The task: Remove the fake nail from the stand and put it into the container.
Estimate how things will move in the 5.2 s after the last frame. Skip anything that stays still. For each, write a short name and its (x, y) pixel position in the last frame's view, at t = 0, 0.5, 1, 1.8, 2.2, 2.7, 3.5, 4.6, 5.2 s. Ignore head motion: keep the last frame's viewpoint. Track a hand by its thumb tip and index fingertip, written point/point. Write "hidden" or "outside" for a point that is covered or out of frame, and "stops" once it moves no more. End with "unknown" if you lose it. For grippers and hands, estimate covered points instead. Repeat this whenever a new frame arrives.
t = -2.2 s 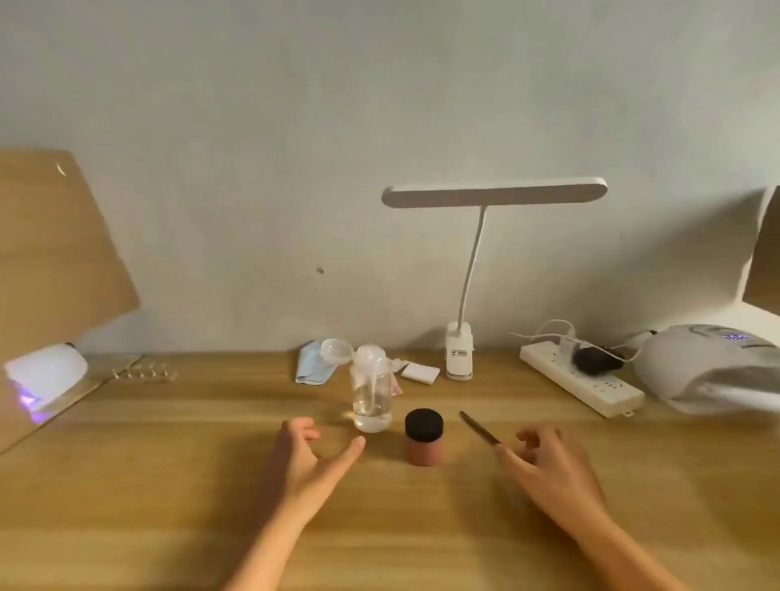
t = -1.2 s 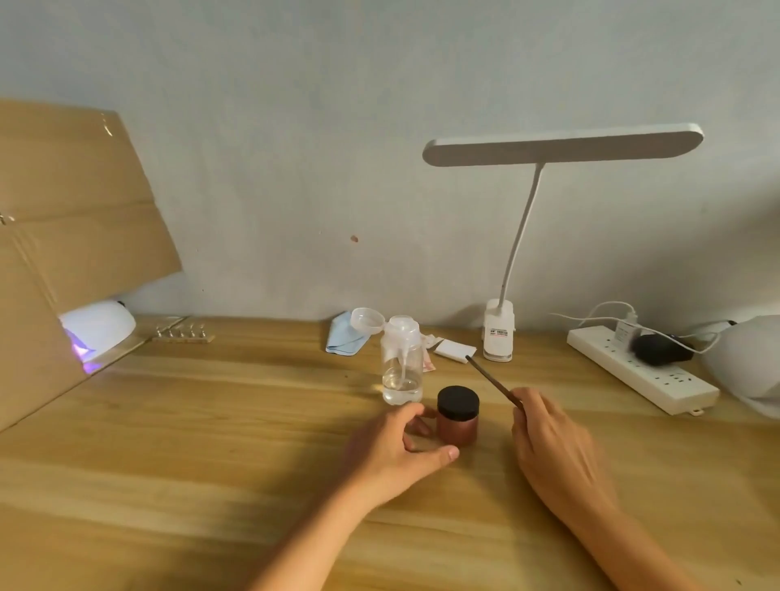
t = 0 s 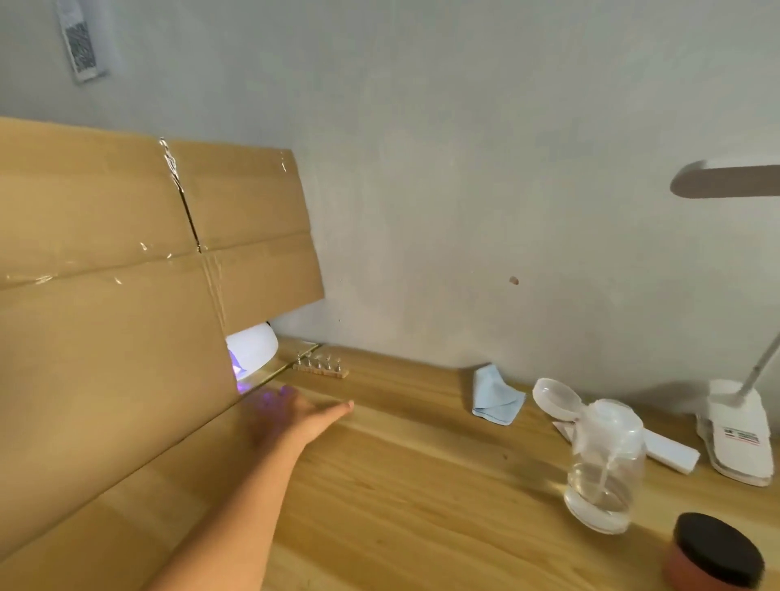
pink paint jar: (704, 570) (704, 570) (704, 570) outside outside outside hidden outside outside
black jar lid: (718, 548) (718, 548) (718, 548) outside outside outside outside outside outside
wooden nail stand: (321, 369) hidden hidden outside outside outside outside (713, 574) outside
fake nail on metal peg: hidden hidden hidden (586, 563) (642, 561) (636, 557) hidden (647, 543) hidden

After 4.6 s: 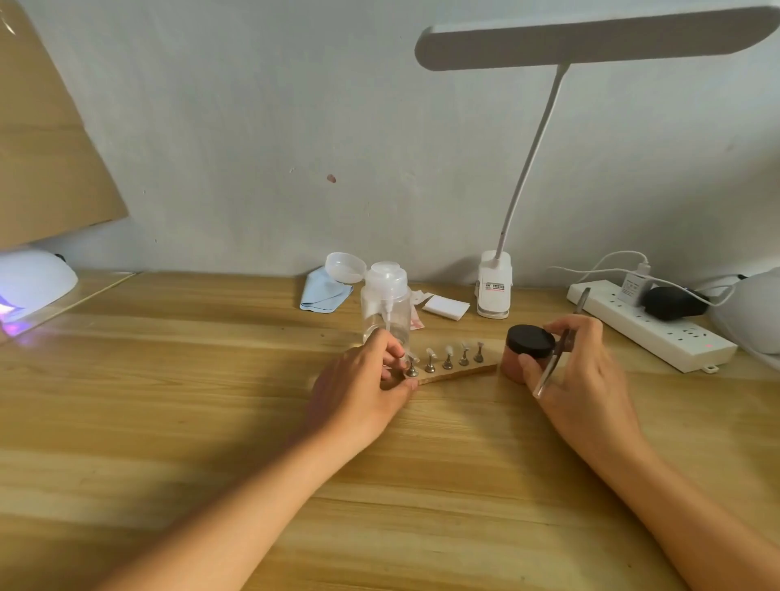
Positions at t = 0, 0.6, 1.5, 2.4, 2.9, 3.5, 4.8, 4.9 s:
thin nail art brush: (561, 344) (526, 357) (526, 357) (512, 377) (511, 370) (511, 368) (599, 318) (605, 317)
pink paint jar: (519, 363) (467, 383) (461, 379) (461, 394) (453, 395) (453, 393) (441, 368) (440, 367)
black jar lid: (530, 340) (482, 357) (486, 361) (495, 381) (487, 383) (486, 382) (544, 379) (544, 379)
wooden nail stand: (448, 372) (482, 371) stops
left hand: (419, 381)/(401, 360) (466, 402)/(438, 338) (485, 408)/(464, 345) (484, 422)/(470, 370) (480, 420)/(460, 367) (480, 419)/(462, 364) (464, 398)/(437, 343) (463, 397)/(435, 344)
right hand: (517, 364)/(553, 327) (463, 378)/(506, 334) (475, 380)/(505, 333) (467, 371)/(477, 359) (475, 378)/(475, 349) (474, 381)/(477, 346) (564, 302)/(537, 301) (567, 302)/(529, 299)

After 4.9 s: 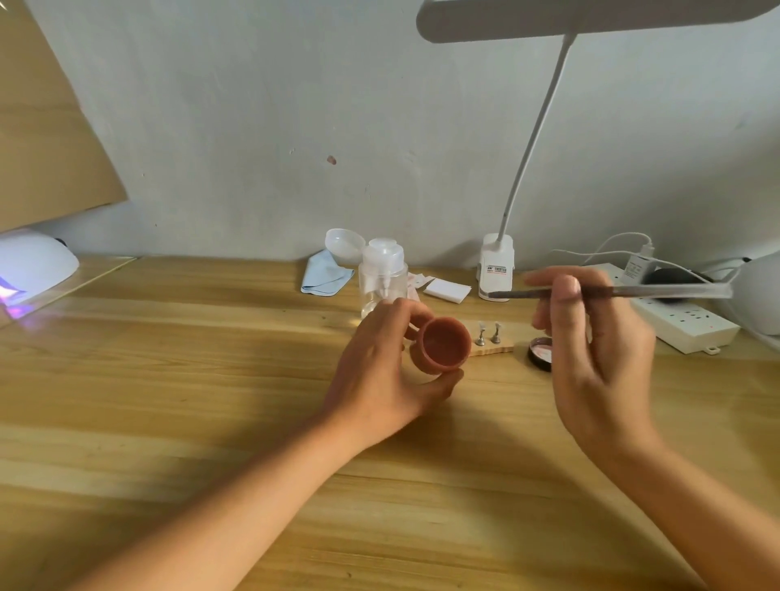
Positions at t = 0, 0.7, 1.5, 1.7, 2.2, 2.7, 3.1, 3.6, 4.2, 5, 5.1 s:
thin nail art brush: (607, 291) (500, 352) (497, 348) (494, 347) (492, 346) (494, 345) (494, 343) (497, 344) (497, 342) (504, 340) (504, 342)
right hand: (569, 276)/(531, 275) (472, 353)/(473, 339) (470, 348)/(469, 333) (470, 348)/(466, 334) (470, 348)/(467, 334) (468, 349)/(465, 333) (471, 346)/(469, 333) (474, 344)/(472, 333) (475, 344)/(471, 331) (481, 345)/(478, 329) (477, 346)/(473, 333)

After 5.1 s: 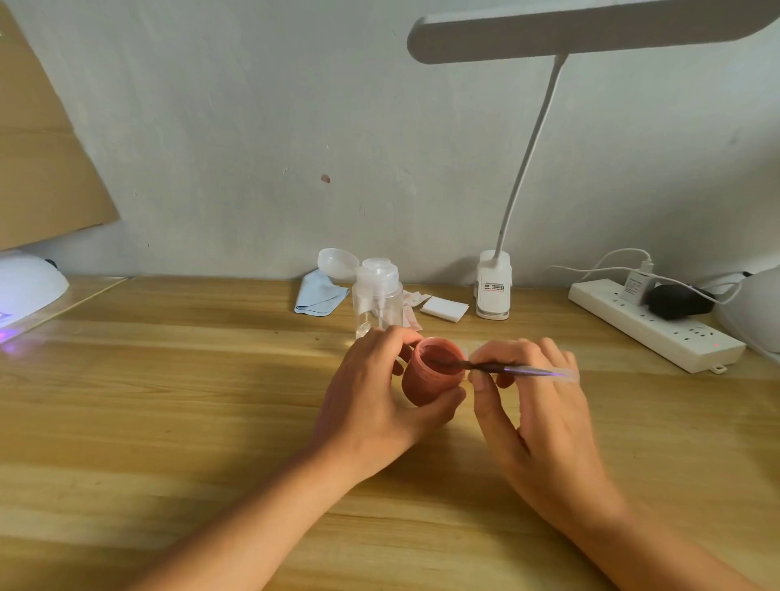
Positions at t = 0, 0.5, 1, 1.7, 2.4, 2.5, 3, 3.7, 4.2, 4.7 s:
thin nail art brush: (503, 368) (505, 363) (503, 367) (538, 344) (509, 367) (512, 369) (504, 365) (564, 344) (542, 357) (536, 356)
pink paint jar: (433, 372) (430, 370) (430, 372) (426, 371) (434, 375) (431, 375) (431, 375) (380, 353) stops
left hand: (466, 397)/(436, 352) (463, 393)/(443, 353) (460, 394)/(447, 357) (461, 401)/(424, 346) (466, 405)/(438, 350) (464, 405)/(435, 350) (462, 406)/(430, 351) (410, 359)/(374, 338) (391, 371)/(366, 336) (401, 378)/(369, 332)
right hand: (475, 373)/(470, 358) (481, 369)/(477, 352) (477, 371)/(476, 353) (508, 352)/(513, 344) (486, 369)/(483, 358) (484, 374)/(481, 361) (481, 371)/(478, 366) (547, 340)/(553, 332) (521, 348)/(531, 359) (493, 353)/(488, 348)

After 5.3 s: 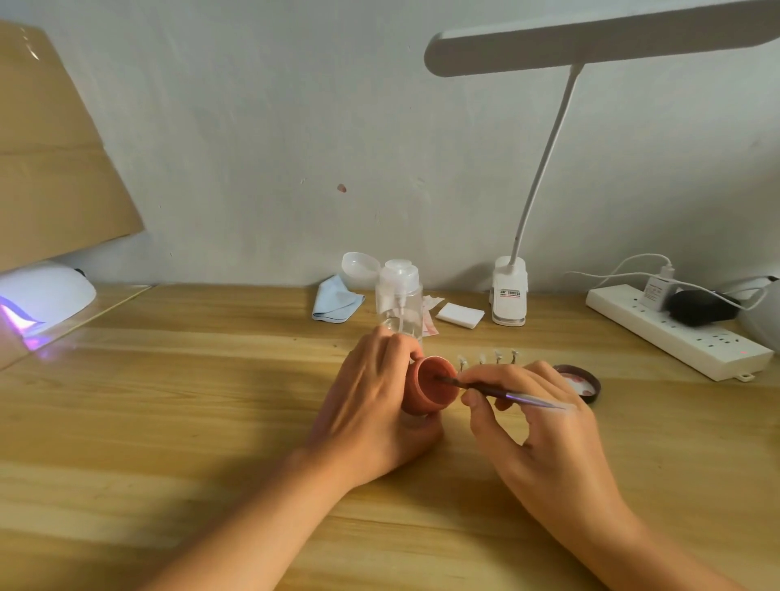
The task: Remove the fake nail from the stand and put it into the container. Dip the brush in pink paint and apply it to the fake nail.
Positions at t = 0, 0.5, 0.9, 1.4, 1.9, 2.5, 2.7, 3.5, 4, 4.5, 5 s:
thin nail art brush: (500, 394) (502, 392) (513, 387) (547, 371) (556, 367) (560, 367) (561, 365) (580, 372) (606, 382) (592, 389) (588, 392)
pink paint jar: (428, 385) (430, 385) (430, 385) (404, 371) (396, 357) stops
fake nail on metal peg: (442, 372) (442, 372) (442, 372) (442, 372) (442, 372) (442, 372) (441, 371) (446, 369) (479, 393) stops
left hand: (437, 411)/(419, 360) (438, 413)/(424, 359) (432, 413)/(421, 361) (434, 385)/(409, 350) (409, 379)/(376, 321) (462, 380)/(447, 364) (453, 373)/(438, 370) (456, 367)/(447, 362) (491, 404)/(483, 401) stops
right hand: (473, 396)/(459, 379) (470, 399)/(460, 384) (477, 390)/(464, 379) (509, 358)/(511, 368) (525, 364)/(514, 353) (530, 347)/(517, 344) (531, 348)/(520, 348) (530, 351)/(524, 349) (524, 346)/(526, 365) (514, 369)/(527, 388) (510, 380)/(525, 394)

